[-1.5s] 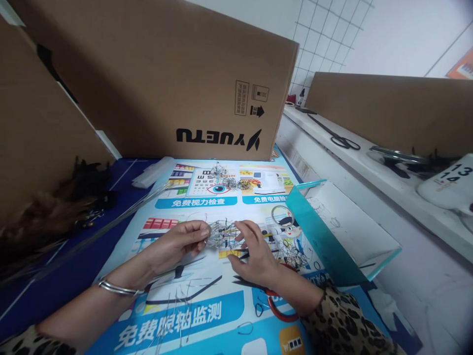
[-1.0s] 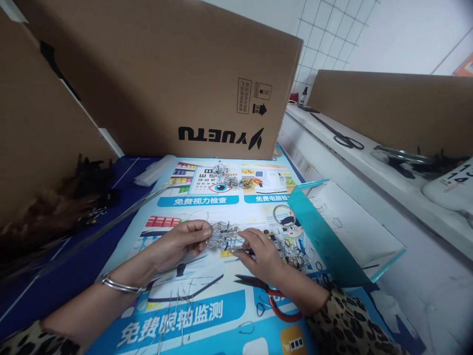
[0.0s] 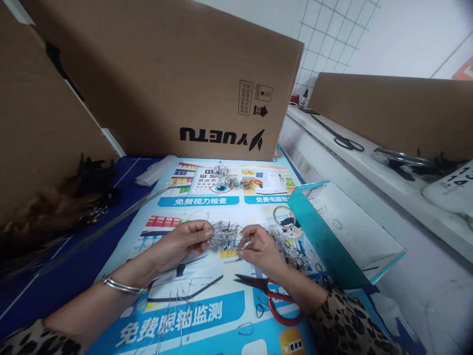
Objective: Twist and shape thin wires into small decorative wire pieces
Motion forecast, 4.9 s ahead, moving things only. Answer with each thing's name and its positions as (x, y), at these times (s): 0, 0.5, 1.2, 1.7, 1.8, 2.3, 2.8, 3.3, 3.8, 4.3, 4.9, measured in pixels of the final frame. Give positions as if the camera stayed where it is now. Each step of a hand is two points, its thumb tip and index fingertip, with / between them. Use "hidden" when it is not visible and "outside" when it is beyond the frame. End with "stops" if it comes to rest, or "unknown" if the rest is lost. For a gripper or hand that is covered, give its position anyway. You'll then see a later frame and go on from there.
left hand: (213, 232)/(208, 239) (215, 235)/(212, 240) (215, 236)/(214, 239) (221, 242)/(216, 247) (221, 242)/(216, 247) (213, 232)/(211, 236) (212, 234)/(209, 239) (215, 238)/(210, 244) (218, 239)/(215, 244) (211, 235)/(208, 239) (213, 242)/(209, 247)
right hand: (239, 254)/(245, 236) (245, 241)/(248, 236) (246, 242)/(247, 237) (236, 250)/(237, 246) (235, 250)/(236, 246) (247, 235)/(248, 231) (247, 233)/(246, 229) (247, 234)/(244, 229) (236, 240)/(234, 234) (248, 232)/(247, 228) (247, 233)/(246, 228)

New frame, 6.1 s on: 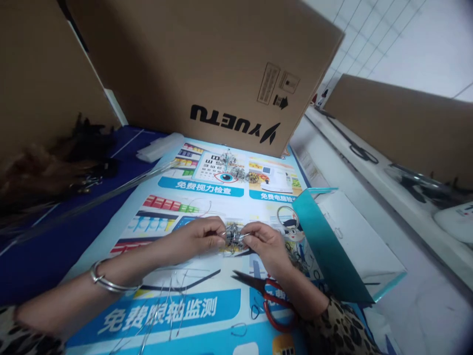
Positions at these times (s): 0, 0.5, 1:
small woven silver wire ornament: (234, 235) (235, 230) (254, 221)
left hand: (226, 238)/(220, 243) (221, 227)/(214, 232) (244, 218)/(232, 221)
right hand: (245, 237)/(244, 231) (256, 235)/(256, 229) (272, 231)/(271, 223)

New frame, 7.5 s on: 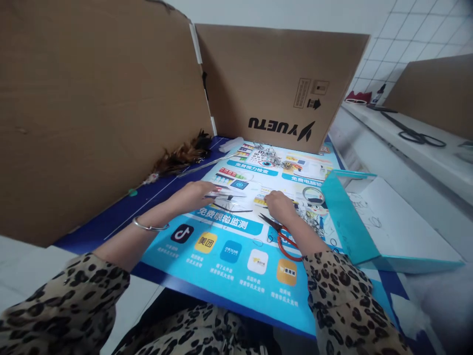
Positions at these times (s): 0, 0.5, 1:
left hand: (217, 200)/(220, 191) (215, 196)/(219, 192) (212, 191)/(220, 195)

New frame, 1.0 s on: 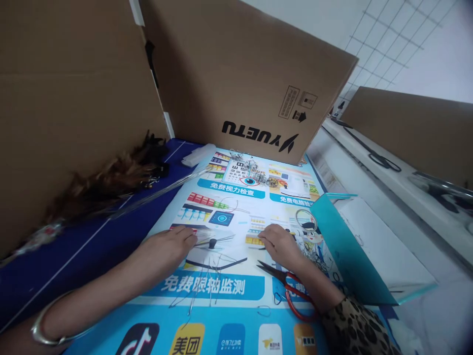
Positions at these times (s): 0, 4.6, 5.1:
left hand: (185, 245)/(197, 244) (209, 204)/(211, 207) (195, 216)/(199, 216)
right hand: (264, 239)/(259, 236) (257, 207)/(254, 209) (256, 205)/(254, 205)

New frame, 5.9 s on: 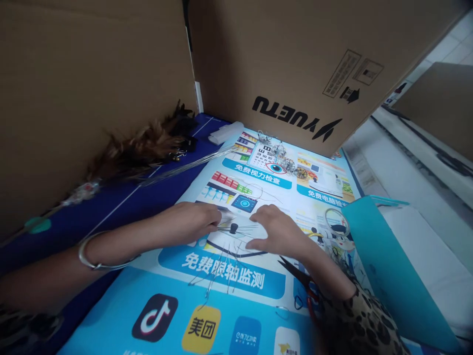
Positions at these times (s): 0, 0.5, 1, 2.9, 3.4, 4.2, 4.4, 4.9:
thin bent silver wire: hidden hidden (237, 235) (239, 224) (242, 231) (243, 230) (241, 223) (234, 213)
left hand: (218, 227)/(215, 228) (218, 226)/(217, 226) (222, 227)/(229, 228) (232, 228)/(231, 237) (237, 231)/(232, 243) (238, 226)/(242, 235) (233, 213)/(238, 222) (226, 203)/(225, 210)
right hand: (249, 247)/(250, 221) (254, 238)/(253, 242) (253, 238)/(251, 238) (247, 223)/(244, 221) (251, 224)/(259, 191) (250, 223)/(244, 232) (252, 224)/(245, 226) (243, 225)/(239, 227)

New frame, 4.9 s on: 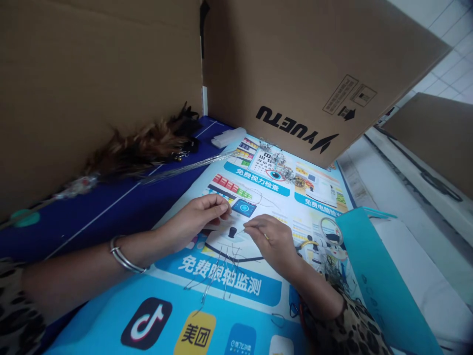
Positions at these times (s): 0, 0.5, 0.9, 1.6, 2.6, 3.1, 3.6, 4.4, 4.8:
thin bent silver wire: (236, 217) (239, 228) (242, 239) (224, 248) (208, 274) (198, 250) (190, 256) (175, 255) hidden
left hand: (229, 206)/(227, 213) (238, 222)/(240, 222) (241, 238)/(242, 240) (227, 226)/(223, 231) (197, 250)/(197, 249) (203, 231)/(204, 231) (202, 228)/(204, 225) (197, 233)/(192, 239) (199, 234)/(199, 232)
right hand: (245, 229)/(240, 231) (241, 234)/(237, 241) (228, 255)/(228, 267) (220, 278)/(219, 277) (229, 307)/(225, 297) (247, 281)/(245, 268) (257, 341)/(266, 340) (232, 280)/(230, 261) (249, 263)/(245, 249)

